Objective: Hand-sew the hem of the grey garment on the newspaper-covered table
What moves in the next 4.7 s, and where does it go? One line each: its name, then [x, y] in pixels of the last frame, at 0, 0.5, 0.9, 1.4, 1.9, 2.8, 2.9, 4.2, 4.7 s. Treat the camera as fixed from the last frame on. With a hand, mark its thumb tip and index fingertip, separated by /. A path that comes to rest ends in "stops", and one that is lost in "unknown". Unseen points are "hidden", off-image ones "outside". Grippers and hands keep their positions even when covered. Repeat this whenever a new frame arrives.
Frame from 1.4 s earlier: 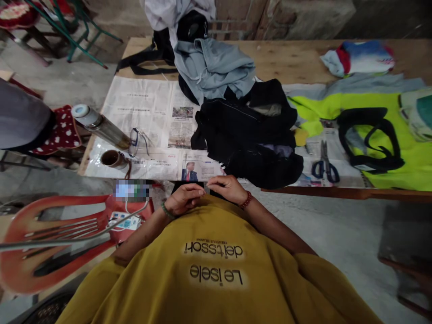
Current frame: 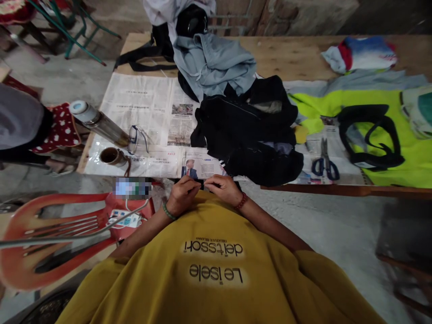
needle with white thread: [203, 184] [202, 185] [201, 185] [203, 185] [203, 184] [211, 182] [215, 182] [222, 181] [221, 187]
left hand: [199, 185]/[200, 187] [200, 185]/[198, 188] [201, 186]/[197, 189] [203, 187]/[199, 189] [200, 184]/[194, 186] [186, 188]/[189, 186] [182, 190]/[186, 191] [177, 170]/[179, 170] [187, 180]/[190, 182]
right hand: [204, 184]/[202, 188] [204, 185]/[202, 188] [204, 186]/[202, 189] [204, 188]/[201, 191] [205, 186]/[205, 190] [233, 177]/[229, 180] [246, 175]/[240, 177] outside outside

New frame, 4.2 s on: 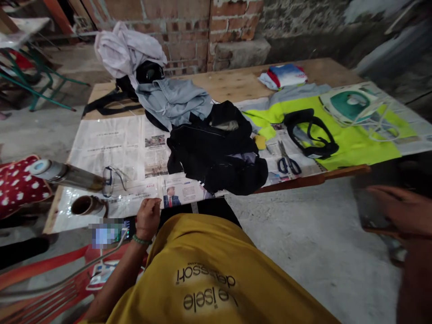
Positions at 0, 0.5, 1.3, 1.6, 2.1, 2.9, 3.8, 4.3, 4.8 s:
black garment: [217, 150] [217, 150] [216, 155] [219, 158] [216, 158] [228, 149] [227, 156] [226, 159] [224, 158]
left hand: [158, 201]/[160, 201] [170, 209]/[174, 210] [211, 188]/[205, 168] [210, 192]/[212, 182] [175, 146]/[172, 140] [182, 155]/[184, 151] [171, 190]/[175, 190] [175, 160]/[176, 154] [162, 145]/[164, 143]
right hand: [365, 174]/[373, 190] [413, 177]/[404, 196] [247, 173]/[246, 164] [258, 179]/[254, 177] [236, 147]/[235, 138] [289, 99]/[285, 97] [300, 145]/[298, 142] [247, 143]/[246, 139] [241, 146]/[240, 142]

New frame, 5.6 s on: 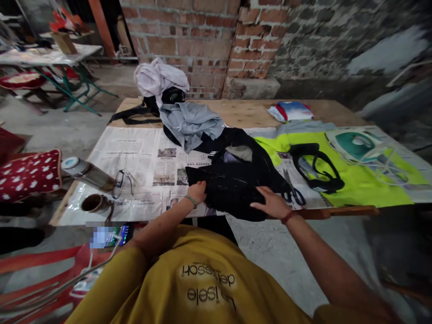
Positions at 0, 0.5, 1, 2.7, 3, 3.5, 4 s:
black garment: [236, 177] [232, 178] [204, 162] [218, 159] stops
small yellow piece: [257, 165] [257, 165] [257, 165] [257, 165] [257, 165] [258, 161] [268, 157]
left hand: [205, 194]/[206, 184] [202, 179]/[202, 172] [149, 157]/[145, 156] [228, 171]/[222, 169] [227, 172]/[221, 169] [227, 173]/[221, 169] [226, 181]/[223, 164]
right hand: [252, 200]/[254, 188] [247, 185]/[248, 174] [254, 159]/[256, 158] [300, 161]/[298, 164] [262, 179]/[260, 181] [264, 173]/[259, 174] [274, 168]/[271, 169]

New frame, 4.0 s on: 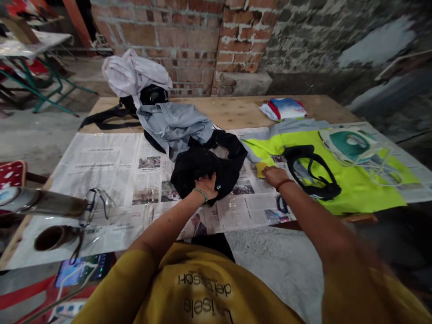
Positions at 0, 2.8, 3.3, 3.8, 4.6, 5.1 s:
black garment: [206, 169] [181, 132] stops
grey garment: [174, 124] hidden [236, 146] [185, 174] [202, 173] [203, 171]

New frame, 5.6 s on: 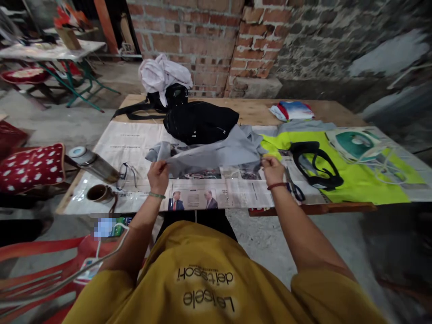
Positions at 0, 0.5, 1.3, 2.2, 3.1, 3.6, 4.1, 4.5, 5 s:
grey garment: [215, 155] [205, 163] [206, 155] [210, 170] [210, 170] [211, 175] [211, 176] [208, 173] [205, 167]
left hand: [168, 165]/[168, 164] [159, 193]/[158, 193] [153, 159]/[152, 160] unknown
right hand: [263, 160]/[262, 159] [235, 170]/[231, 168] [255, 139]/[254, 137] [247, 193]/[246, 190] [249, 194]/[249, 193] [259, 187]/[256, 186] [227, 187]/[221, 185] [233, 161]/[230, 161] [238, 163]/[235, 163]

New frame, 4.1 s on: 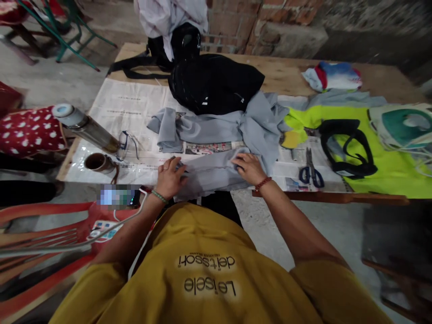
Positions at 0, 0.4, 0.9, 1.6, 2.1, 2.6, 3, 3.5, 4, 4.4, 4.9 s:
grey garment: [221, 153] [219, 149] [216, 142] [217, 138] [220, 141] [218, 140] [218, 141] [218, 141] [223, 122] [220, 146] [218, 146]
left hand: [184, 177]/[184, 170] [184, 152]/[183, 152] [171, 131]/[174, 131] [167, 140]/[168, 140] [177, 153]/[178, 152] [171, 153]/[175, 151] [179, 161]/[181, 159] [177, 154]/[176, 154] [162, 119]/[160, 118] [169, 183]/[174, 181] [174, 153]/[170, 156]
right hand: [239, 167]/[231, 164] [250, 137]/[246, 138] [255, 140]/[251, 140] [268, 123]/[263, 122] [276, 124]/[279, 125] [242, 152]/[241, 146] [248, 148]/[244, 145] [249, 149]/[248, 147] [276, 121]/[270, 117] [254, 181]/[247, 180] [238, 153]/[236, 145]

